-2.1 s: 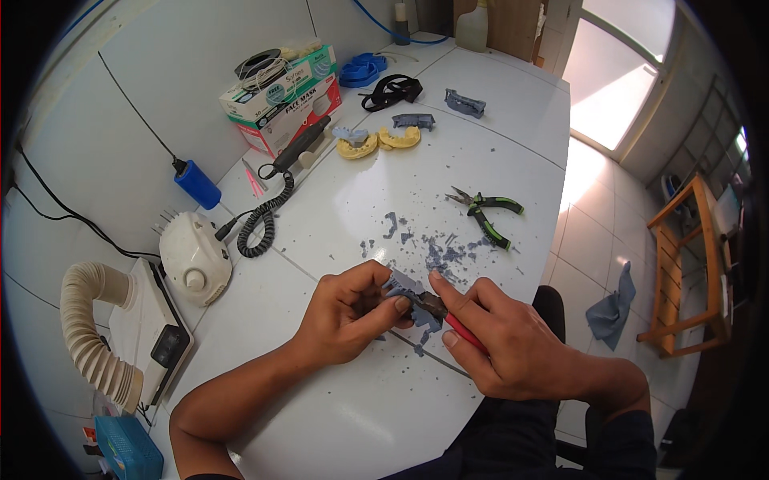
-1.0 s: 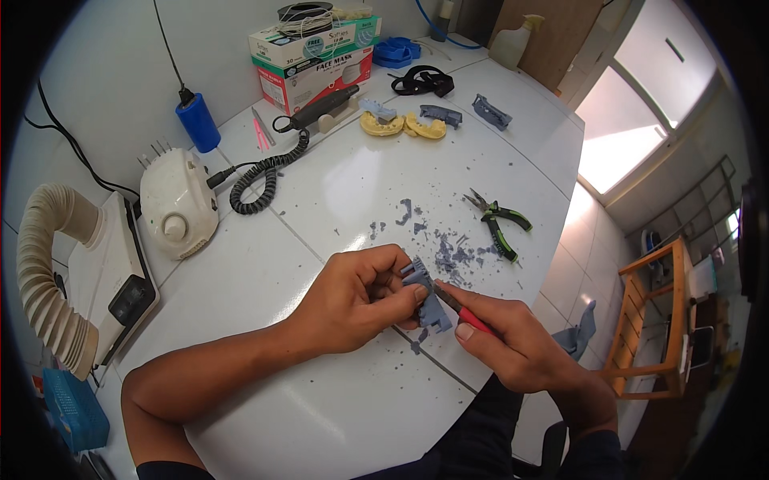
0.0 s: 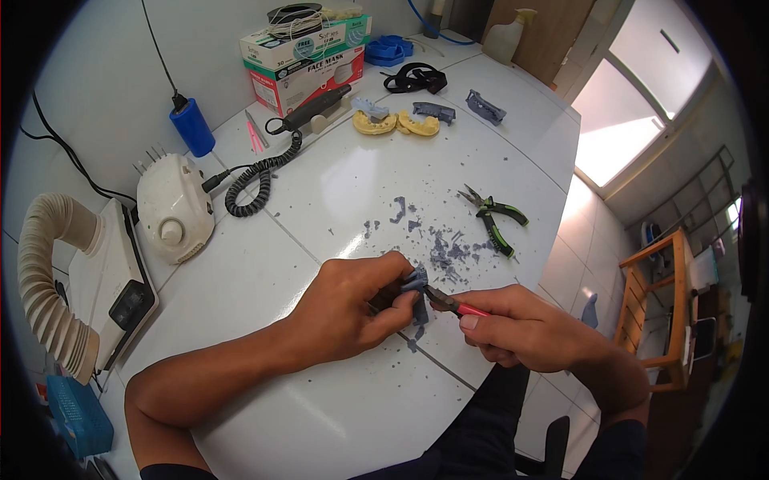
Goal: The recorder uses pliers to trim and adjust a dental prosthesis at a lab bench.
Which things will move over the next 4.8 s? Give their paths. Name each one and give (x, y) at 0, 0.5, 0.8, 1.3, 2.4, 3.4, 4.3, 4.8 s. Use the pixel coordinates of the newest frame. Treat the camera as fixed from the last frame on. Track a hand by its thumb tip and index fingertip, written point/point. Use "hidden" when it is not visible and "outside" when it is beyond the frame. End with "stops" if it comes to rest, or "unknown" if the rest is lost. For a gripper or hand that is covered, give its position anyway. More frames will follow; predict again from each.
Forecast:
blue-gray dental model: (417, 288) (404, 263) (396, 259) (387, 277) (425, 302) (446, 365) (426, 315) (413, 294)
red-handled cutting pliers: (460, 307) (472, 296) (456, 285) (456, 297) (469, 303) (499, 355) (463, 323) (450, 301)
left hand: (410, 301)/(398, 290) (396, 254)/(401, 257) (387, 251)/(393, 249) (379, 266)/(386, 253) (413, 301)/(413, 314) (415, 344)/(442, 344) (407, 314)/(405, 304) (401, 266)/(407, 292)
right hand: (462, 318)/(441, 326) (471, 322)/(462, 260) (458, 313)/(454, 255) (466, 319)/(468, 254) (463, 323)/(444, 263) (472, 353)/(459, 360) (465, 329)/(445, 284) (444, 324)/(429, 266)

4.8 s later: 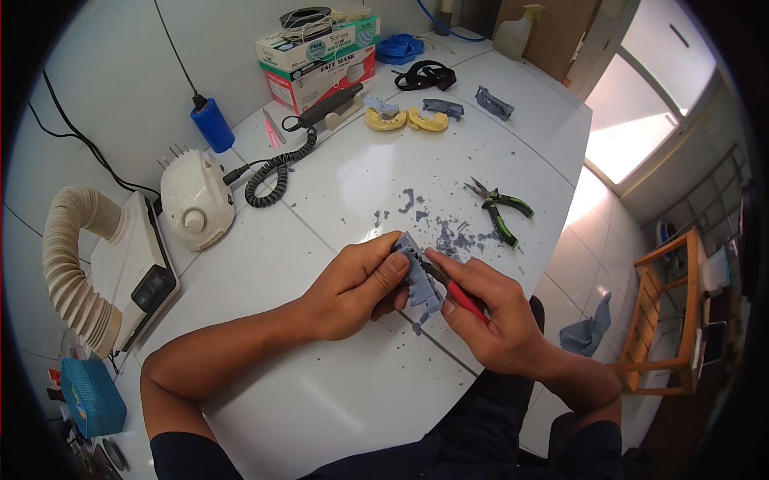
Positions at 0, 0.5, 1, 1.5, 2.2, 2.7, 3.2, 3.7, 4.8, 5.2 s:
blue-gray dental model: (417, 278) (425, 274) (421, 280) (415, 275) (422, 303) (410, 242) (394, 222) (401, 219) (411, 233) (405, 232)
red-handled cutting pliers: (453, 287) (460, 291) (457, 292) (454, 286) (477, 295) (500, 279) (462, 281) (467, 281) (496, 280) (491, 262)
left hand: (405, 251)/(412, 278) (411, 265)/(417, 273) (405, 264)/(418, 272) (404, 254)/(419, 269) (417, 301)/(434, 293) (420, 273)/(420, 218) (406, 237)/(393, 182) (406, 232)/(401, 187) (400, 235)/(394, 220) (393, 213)/(404, 219)
right hand: (447, 309)/(433, 253) (458, 293)/(446, 246) (460, 296)/(446, 243) (452, 297)/(440, 245) (456, 292)/(438, 289) (489, 288)/(492, 242) (447, 295)/(454, 248) (455, 293)/(463, 249) (486, 298)/(488, 250) (488, 281)/(487, 237)

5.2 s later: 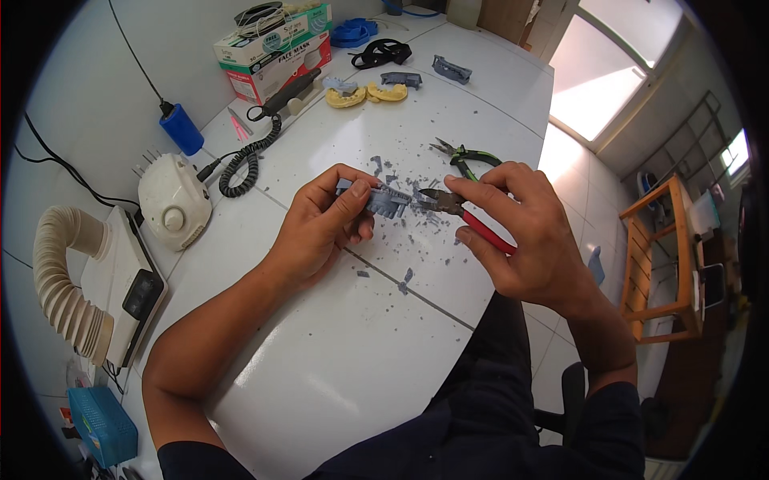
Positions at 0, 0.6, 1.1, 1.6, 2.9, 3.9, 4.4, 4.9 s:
red-handled cutting pliers: (466, 214) (449, 211) (448, 215) (444, 213) (450, 217) (436, 199) stops
left hand: (363, 180)/(375, 186) (334, 159)/(360, 196) (334, 160)/(357, 198) (336, 159)/(358, 199) (350, 169)/(359, 188) (334, 157)/(356, 189) (337, 161)/(360, 199) (347, 168)/(358, 198)
right hand: (467, 233)/(458, 189) (466, 221)/(450, 180) (461, 227)/(448, 184) (465, 215)/(449, 188) (459, 227)/(442, 202) (452, 202)/(440, 176) (461, 200)/(444, 172) (459, 203)/(446, 178)

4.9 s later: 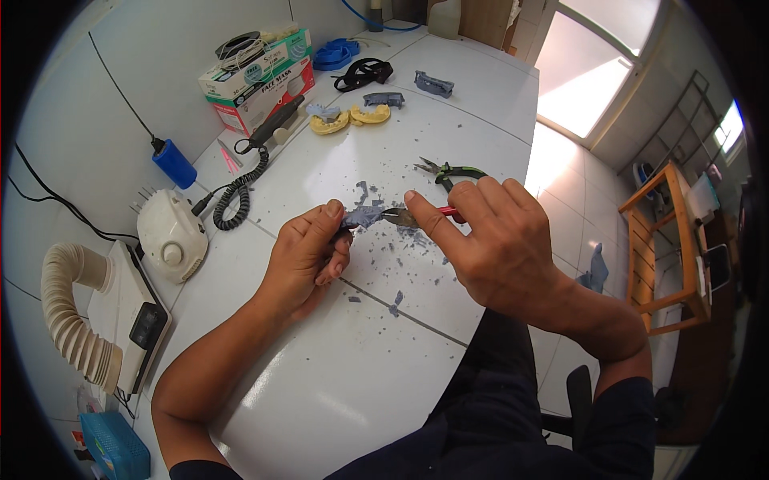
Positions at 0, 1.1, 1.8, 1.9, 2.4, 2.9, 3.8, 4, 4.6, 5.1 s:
blue-gray dental model: (358, 217) (365, 227) (351, 227) (361, 240) (357, 221) (359, 228) (351, 238) stops
red-handled cutting pliers: (424, 217) (441, 222) (451, 247) (460, 248) (450, 258) (437, 270) (426, 277) (421, 276) (433, 262) (451, 249)
left hand: (332, 197)/(345, 224) (352, 214)/(360, 219) (363, 237)/(357, 215) (367, 246)/(367, 228) (350, 217)/(351, 212) (362, 239)/(349, 217) (368, 247)/(353, 228) (369, 249)/(354, 235) (373, 246)/(360, 238) (367, 239)/(358, 239)
right hand: (443, 223)/(428, 199) (456, 222)/(436, 199) (457, 251)/(439, 225) (462, 257)/(445, 228) (453, 272)/(439, 235) (421, 289)/(423, 243) (418, 295)/(418, 250) (418, 293)/(419, 247) (427, 284)/(430, 241) (446, 261)/(446, 264)

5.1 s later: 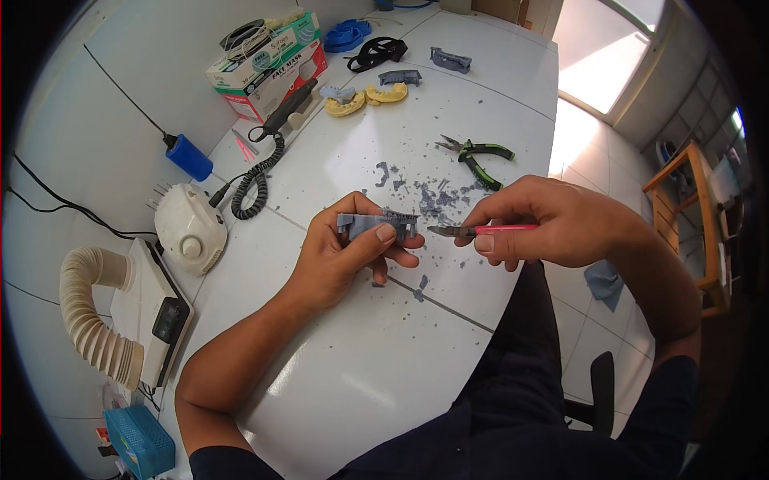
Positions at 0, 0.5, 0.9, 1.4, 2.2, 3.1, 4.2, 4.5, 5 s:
blue-gray dental model: (376, 224) (379, 220) (382, 217) (388, 222) (377, 223) (387, 231) (393, 253) (393, 254) (389, 241)
red-handled cutting pliers: (476, 230) (468, 202) (479, 204) (477, 219) (468, 228) (471, 225) (459, 239) (460, 242) (472, 234)
left hand: (388, 222)/(379, 222) (385, 214)/(387, 223) (392, 212)/(387, 218) (401, 223)/(399, 225) (374, 221)/(375, 222) (404, 231)/(394, 232) (410, 259)/(392, 248) (410, 262)/(394, 250) (403, 244)/(393, 241)
right hand: (471, 244)/(471, 246) (477, 207)/(471, 183) (486, 210)/(482, 184) (478, 243)/(472, 220) (462, 242)/(468, 248) (466, 240)/(478, 236) (457, 253)/(481, 258) (461, 256)/(482, 261) (478, 251)/(476, 243)

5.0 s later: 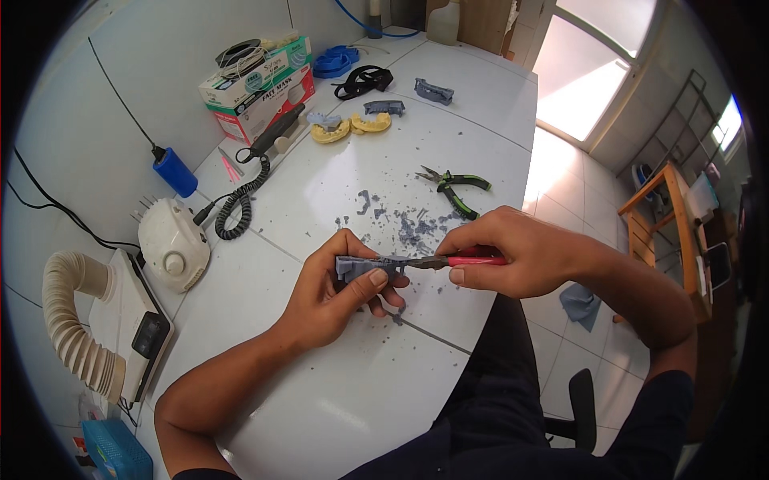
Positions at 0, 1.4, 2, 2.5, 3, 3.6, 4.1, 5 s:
blue-gray dental model: (369, 266) (362, 261) (359, 259) (359, 261) (361, 264) (363, 250) stops
red-handled cutting pliers: (449, 260) (446, 266) (438, 264) (441, 266) (443, 272) (416, 266) (414, 266) (420, 268)
left hand: (383, 270)/(373, 267) (367, 264)/(358, 256) (359, 257)/(353, 254) (359, 260)/(357, 256) (363, 263)/(360, 259) (359, 242)/(367, 237) (354, 243)/(362, 237) (355, 246)/(371, 214)
right hand: (455, 277)/(453, 269) (448, 281)/(439, 274) (440, 275)/(427, 274) (442, 280)/(428, 269) (443, 284)/(426, 269) (425, 270)/(427, 292) (426, 273)/(422, 289) (428, 286)/(411, 262)

